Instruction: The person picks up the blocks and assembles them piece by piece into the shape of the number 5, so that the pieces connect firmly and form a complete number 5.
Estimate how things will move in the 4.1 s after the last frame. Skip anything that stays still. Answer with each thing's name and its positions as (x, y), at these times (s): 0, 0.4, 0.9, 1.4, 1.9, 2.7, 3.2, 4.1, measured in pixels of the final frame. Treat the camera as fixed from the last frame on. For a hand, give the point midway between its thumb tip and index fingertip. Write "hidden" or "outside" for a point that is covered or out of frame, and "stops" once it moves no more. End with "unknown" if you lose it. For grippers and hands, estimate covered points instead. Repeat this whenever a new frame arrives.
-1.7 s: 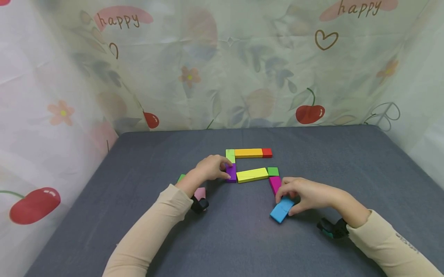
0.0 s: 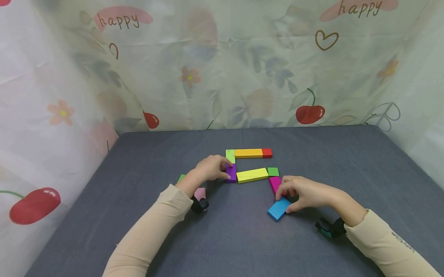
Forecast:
light pink rectangular block: (201, 196) (201, 196) (201, 196) (201, 196) (201, 196) (204, 199) (209, 197) (225, 204)
left hand: (231, 171) (232, 171) (226, 171) (211, 188) (202, 197) (204, 197) (210, 194) (225, 203)

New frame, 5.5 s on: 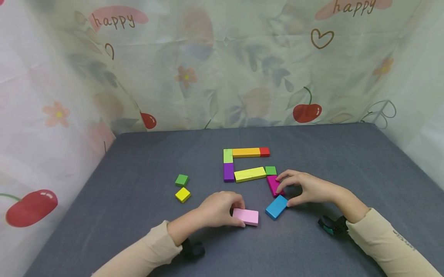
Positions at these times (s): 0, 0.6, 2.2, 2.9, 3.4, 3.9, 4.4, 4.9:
light pink rectangular block: (246, 217) (252, 219) (260, 222) stops
left hand: (243, 215) (249, 218) (256, 223) (258, 222) (256, 218) (247, 212) (229, 200) (200, 188)

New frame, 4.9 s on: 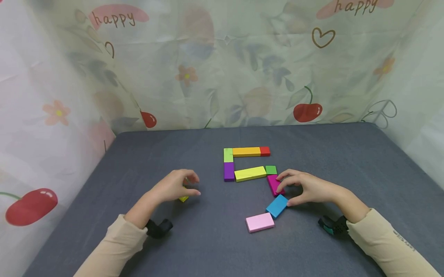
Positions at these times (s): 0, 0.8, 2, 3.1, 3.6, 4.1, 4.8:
small yellow square block: (184, 198) (184, 193) (210, 204) (229, 219) (234, 223) (237, 224) (239, 224)
left hand: (200, 188) (191, 192) (215, 204) (233, 218) (240, 221) (243, 222) (246, 223)

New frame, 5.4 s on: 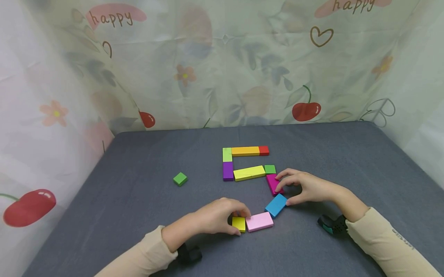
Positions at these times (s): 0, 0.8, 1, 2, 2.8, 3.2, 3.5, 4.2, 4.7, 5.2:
small green square block: (180, 179) (180, 179) (180, 179) (180, 179) (180, 179) (181, 178) (181, 179) (186, 180) (195, 185) (202, 188)
left hand: (245, 223) (245, 223) (245, 223) (230, 205) (188, 175) (185, 176) (184, 177) (187, 178) (197, 184) (204, 188)

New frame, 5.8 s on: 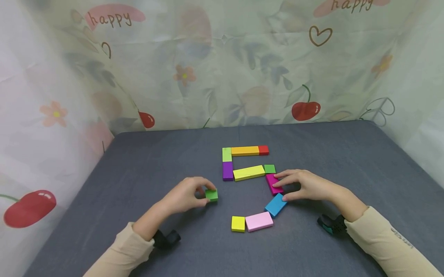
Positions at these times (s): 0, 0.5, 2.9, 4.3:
small green square block: (212, 195) (217, 200) (225, 220) hidden
left hand: (213, 195) (218, 199) (225, 219) unknown

